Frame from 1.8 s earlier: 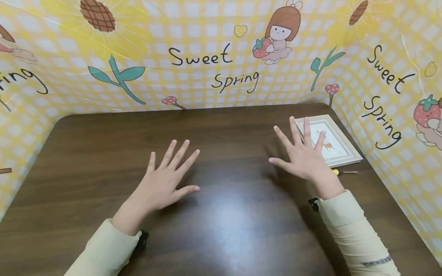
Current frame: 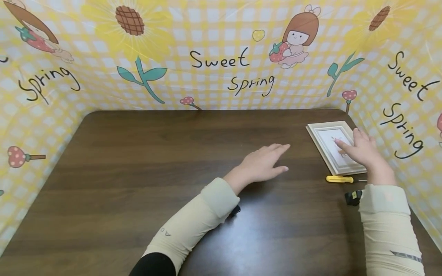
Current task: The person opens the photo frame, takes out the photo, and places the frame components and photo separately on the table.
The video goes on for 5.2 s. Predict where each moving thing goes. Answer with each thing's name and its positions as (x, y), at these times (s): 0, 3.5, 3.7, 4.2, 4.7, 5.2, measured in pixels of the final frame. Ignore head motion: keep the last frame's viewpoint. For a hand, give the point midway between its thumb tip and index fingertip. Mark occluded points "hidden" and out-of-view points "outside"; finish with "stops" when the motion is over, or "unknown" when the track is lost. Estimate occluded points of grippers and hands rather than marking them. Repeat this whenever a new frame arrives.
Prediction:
cream photo frame: (337, 147) (325, 150) (322, 150) (316, 149) (312, 150) (307, 149)
left hand: (279, 156) (298, 151) (297, 151) (288, 150) (282, 150) (278, 149)
right hand: (337, 132) (329, 151) (328, 152) (323, 148) (322, 149) (319, 147)

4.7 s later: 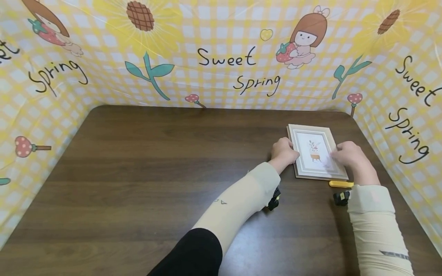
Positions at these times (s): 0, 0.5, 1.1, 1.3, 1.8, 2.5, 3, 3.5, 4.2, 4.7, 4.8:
cream photo frame: (316, 151) (311, 150) (303, 149) (298, 149) (287, 149) (275, 150) (265, 152) (252, 156) (233, 160) (229, 162) (229, 161)
left hand: (285, 150) (281, 150) (273, 149) (269, 148) (258, 147) (246, 147) (236, 149) (223, 154) (203, 160) (198, 161) (196, 161)
right hand: (326, 150) (323, 149) (315, 148) (310, 151) (301, 149) (289, 150) (279, 152) (266, 158) (248, 163) (243, 157) (244, 155)

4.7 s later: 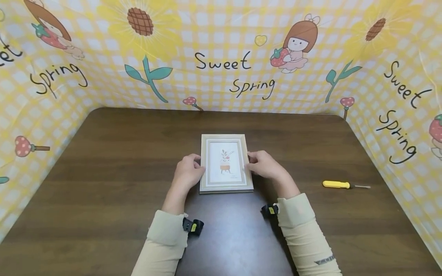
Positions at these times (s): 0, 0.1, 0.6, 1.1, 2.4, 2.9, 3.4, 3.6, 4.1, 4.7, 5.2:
cream photo frame: (225, 163) (225, 162) (224, 163) (224, 163) (226, 161) (227, 160) (228, 160) (229, 160) (232, 158) (234, 156) (234, 154)
left hand: (195, 161) (193, 162) (194, 170) (195, 173) (196, 173) (196, 173) (196, 173) (197, 173) (201, 172) (203, 171) (206, 172)
right hand: (239, 158) (240, 155) (243, 145) (239, 147) (243, 145) (242, 144) (241, 145) (242, 144) (246, 141) (246, 135) (245, 132)

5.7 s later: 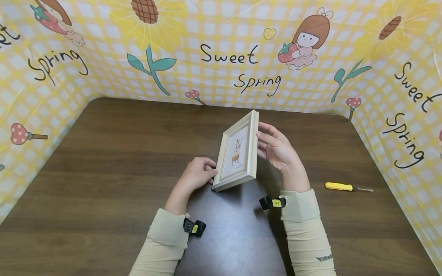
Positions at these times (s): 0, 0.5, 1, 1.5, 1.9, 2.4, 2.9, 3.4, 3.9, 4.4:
cream photo frame: (237, 152) (238, 151) (237, 151) (235, 149) (233, 149) (232, 149) (227, 148) (224, 149) (222, 148) (218, 148)
left hand: (210, 168) (207, 163) (219, 148) (223, 142) (227, 147) (224, 149) (218, 148) (211, 147) (208, 146) (199, 144)
right hand: (249, 128) (249, 127) (246, 127) (242, 127) (238, 127) (234, 129) (238, 133) (238, 139) (230, 140) (228, 138)

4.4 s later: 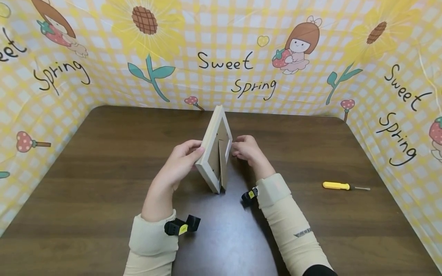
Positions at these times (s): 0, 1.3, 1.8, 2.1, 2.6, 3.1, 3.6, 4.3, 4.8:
cream photo frame: (216, 150) (214, 151) (216, 152) (218, 152) (221, 154) (227, 156) (228, 158) stops
left hand: (198, 146) (190, 150) (190, 153) (192, 155) (192, 159) (196, 164) (200, 169) (200, 171) (200, 167)
right hand: (226, 141) (224, 145) (226, 146) (229, 146) (232, 146) (238, 147) (238, 146) (238, 146) (256, 147)

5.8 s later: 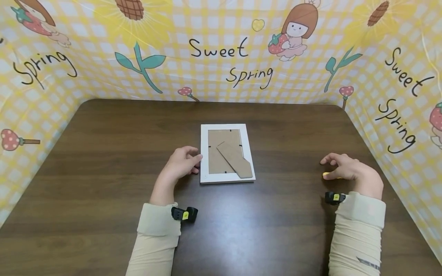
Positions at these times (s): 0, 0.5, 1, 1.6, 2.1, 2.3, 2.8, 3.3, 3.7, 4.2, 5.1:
yellow-handled screwdriver: (327, 176) (333, 173) (332, 162) (325, 149) (319, 142) (312, 139) (275, 127) (245, 131) (238, 135) (231, 138) (226, 140)
right hand: (314, 170) (317, 174) (315, 160) (312, 136) (318, 121) (323, 120) (289, 116) (255, 124) (248, 125) (240, 127) (237, 133)

